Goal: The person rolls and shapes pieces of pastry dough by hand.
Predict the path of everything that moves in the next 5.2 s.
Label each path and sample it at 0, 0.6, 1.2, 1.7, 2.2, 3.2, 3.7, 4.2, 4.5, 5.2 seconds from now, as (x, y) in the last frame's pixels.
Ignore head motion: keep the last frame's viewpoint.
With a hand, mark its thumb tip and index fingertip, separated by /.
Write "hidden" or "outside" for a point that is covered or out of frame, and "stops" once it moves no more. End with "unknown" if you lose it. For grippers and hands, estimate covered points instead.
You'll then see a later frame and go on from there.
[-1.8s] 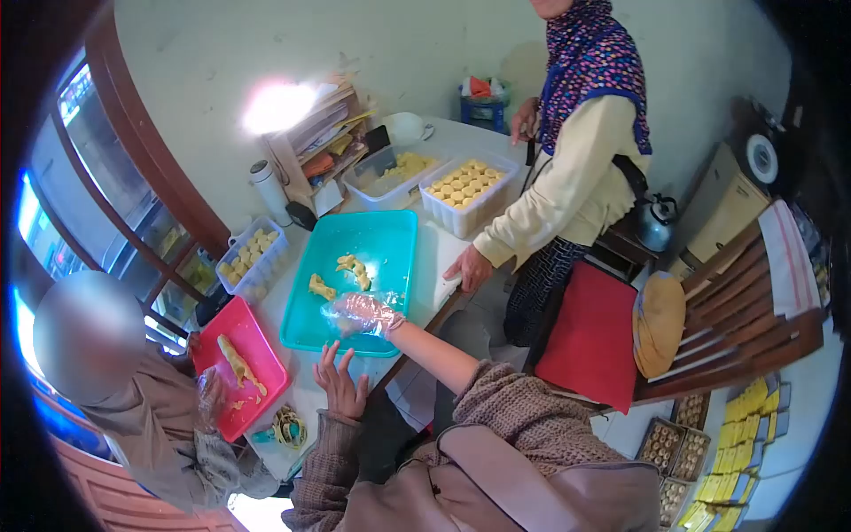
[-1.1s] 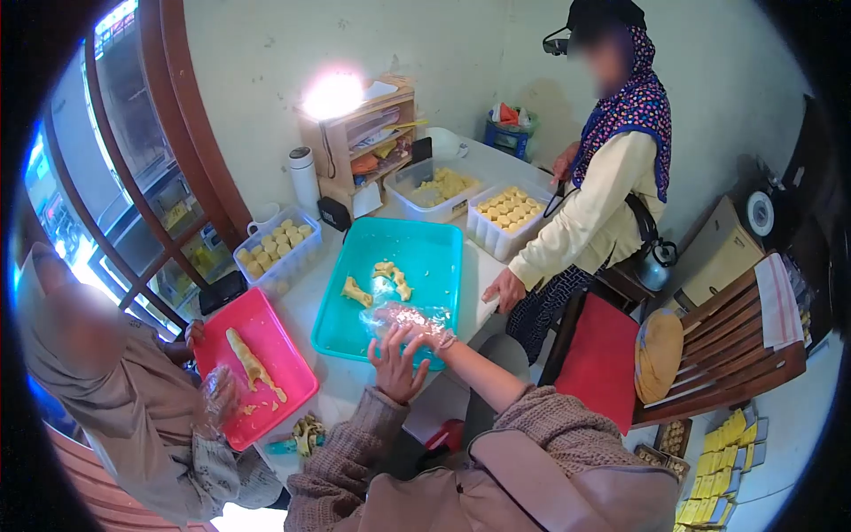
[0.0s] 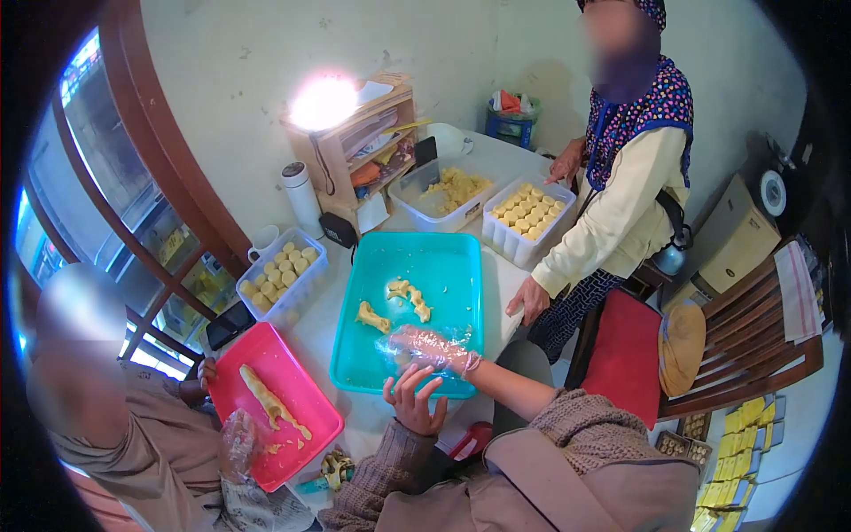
small round piece of yellow pastry dough: hidden hidden hidden hidden hidden hidden (405, 333) (402, 322) (401, 333) (401, 356)
left hand: (445, 395)/(436, 379) (442, 388)/(433, 370) (440, 388)/(434, 371) (431, 387)/(424, 370) (432, 385)/(423, 367) (430, 385)/(424, 368) (429, 385)/(422, 369) (426, 384)/(418, 369) (412, 378)/(402, 364) (398, 373)/(388, 357)
right hand: (403, 358)/(390, 342) (404, 355)/(392, 343) (404, 357)/(392, 343) (404, 359)/(390, 344) (405, 359)/(390, 343) (407, 359)/(390, 340) (401, 347)/(393, 329) (403, 332)/(394, 313) (409, 346)/(397, 334) (398, 360)/(385, 343)

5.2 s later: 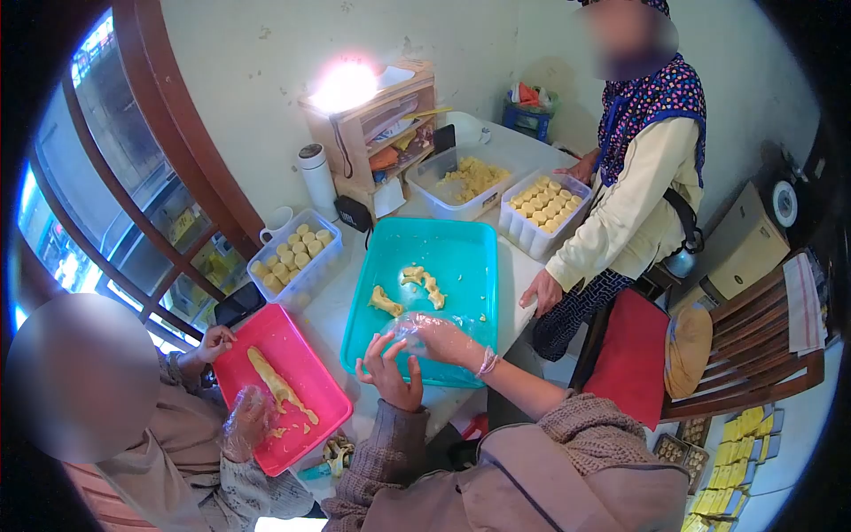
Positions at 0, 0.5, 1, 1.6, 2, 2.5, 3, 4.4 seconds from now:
small round piece of yellow pastry dough: (414, 342) (406, 344) (404, 345) (411, 338) (420, 334) (411, 367) (410, 366) (402, 346)
left hand: (411, 359)/(402, 342) (409, 357)/(389, 336) (414, 356)/(400, 326) (416, 343)/(405, 308) (403, 337)/(379, 302) (371, 339)/(363, 325) (371, 338)/(365, 325) (410, 356)/(396, 338)
right hand: (410, 346)/(398, 328) (413, 340)/(404, 323) (406, 344)/(404, 321) (406, 342)/(392, 327) (417, 336)/(413, 316) (405, 373)/(403, 349) (405, 367)/(394, 349) (396, 347)/(394, 308)

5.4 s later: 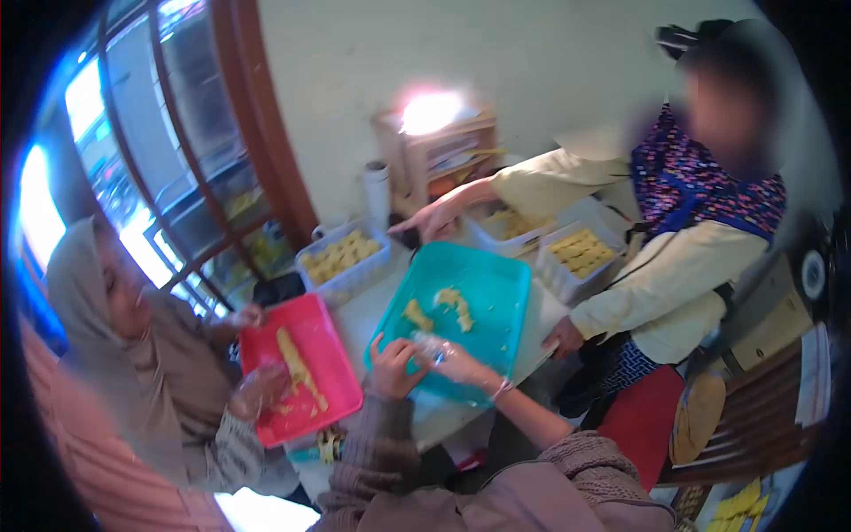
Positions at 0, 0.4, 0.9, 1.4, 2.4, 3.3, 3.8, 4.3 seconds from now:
left hand: (426, 366)/(418, 353) (427, 371)/(417, 356) (426, 375)/(416, 357) (427, 376)/(420, 351) (426, 379)/(420, 352) (429, 369)/(416, 341) (432, 366)/(419, 336) (430, 362)/(418, 333)
right hand: (418, 360)/(412, 341) (418, 363)/(413, 347) (419, 368)/(420, 358) (420, 364)/(417, 352) (421, 377)/(414, 364) (425, 355)/(413, 353) (427, 350)/(416, 346) (427, 350)/(418, 344)

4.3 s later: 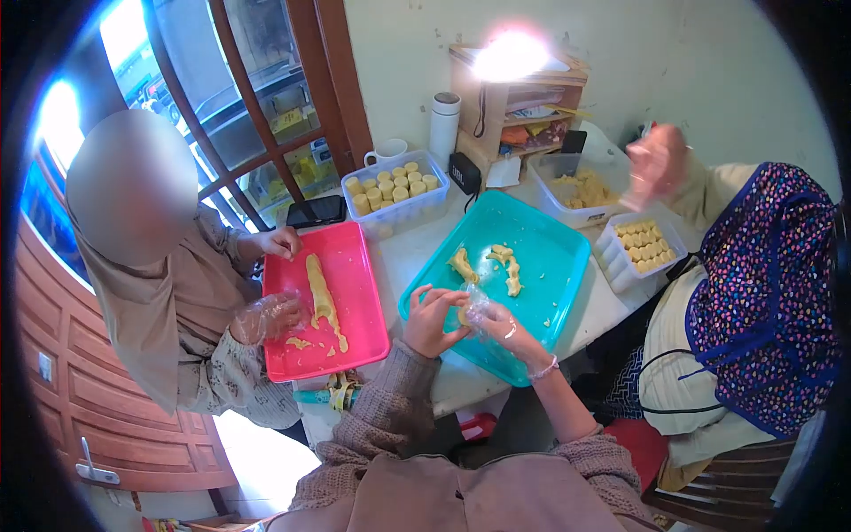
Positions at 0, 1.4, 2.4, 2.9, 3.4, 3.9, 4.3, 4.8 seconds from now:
small round piece of yellow pastry dough: (467, 315) (464, 325) hidden hidden hidden (482, 331) stops
left hand: (469, 326)/(465, 294) (464, 335)/(464, 308) (469, 336)/(464, 301) (465, 341)/(459, 310) (465, 330)/(462, 304) (473, 313)/(471, 288) (472, 303)/(470, 280) (474, 314)/(472, 291)
right hand: (470, 313)/(460, 304) (463, 326)/(463, 309) (458, 340)/(452, 322) (453, 345)/(454, 328) (468, 356)/(465, 335) (483, 337)/(478, 314) (486, 331)/(487, 303) (485, 344)/(481, 322)

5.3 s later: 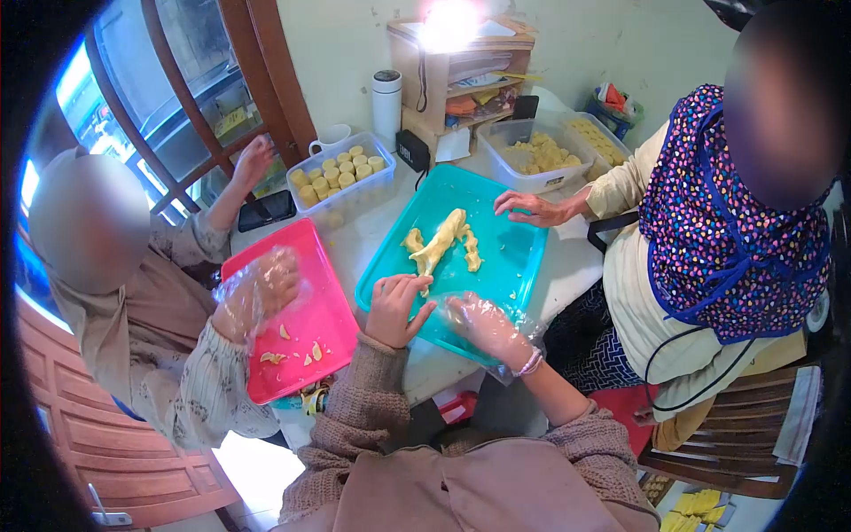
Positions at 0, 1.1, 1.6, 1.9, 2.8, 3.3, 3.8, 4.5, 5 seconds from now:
small round piece of yellow pastry dough: (456, 315) (465, 285) (454, 302) hidden hidden hidden (456, 296) (449, 309) (439, 302)
left hand: (434, 304)/(428, 279) (436, 311)/(424, 279) (433, 307)/(422, 277) (432, 305)/(420, 276) (429, 311)/(420, 284) (423, 306)/(414, 281) (426, 308)/(418, 282) (443, 324)/(441, 294) (436, 316)/(438, 287)
right hand: (455, 322)/(452, 303) (470, 314)/(476, 273) (455, 320)/(443, 291) (448, 302)/(458, 274) (444, 324)/(430, 302) (446, 320)/(433, 292) (458, 309)/(449, 280) (446, 320)/(449, 289) (439, 309)/(448, 280)

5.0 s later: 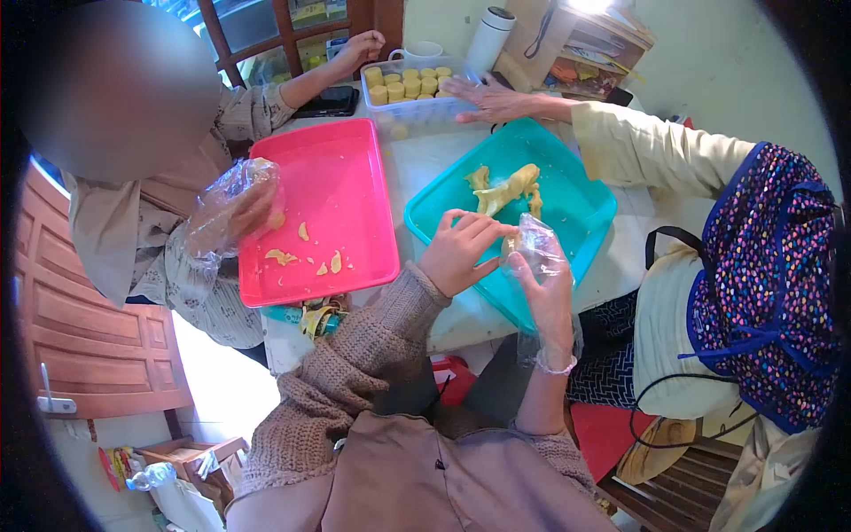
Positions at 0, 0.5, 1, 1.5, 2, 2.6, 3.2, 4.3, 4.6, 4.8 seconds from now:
small round piece of yellow pastry dough: (511, 247) (499, 234) (512, 251) (516, 256) (511, 259) (510, 259) (511, 258) (493, 238) (510, 252) (510, 257)
left hand: (499, 262)/(515, 232) (496, 250)/(500, 218) (503, 264)/(512, 231) (499, 268)/(511, 242) (498, 268)/(512, 239) (503, 274)/(514, 241) (498, 268)/(503, 243) (458, 216)/(469, 197) (469, 225)/(480, 208) (474, 227)/(485, 208)
right hand: (511, 255)/(526, 228) (518, 242)/(529, 218) (511, 252)/(520, 227) (505, 261)/(515, 231) (515, 244)/(513, 229) (522, 243)/(512, 229) (503, 259)/(507, 234) (497, 254)/(503, 230) (511, 265)/(511, 237) (507, 270)/(500, 247)

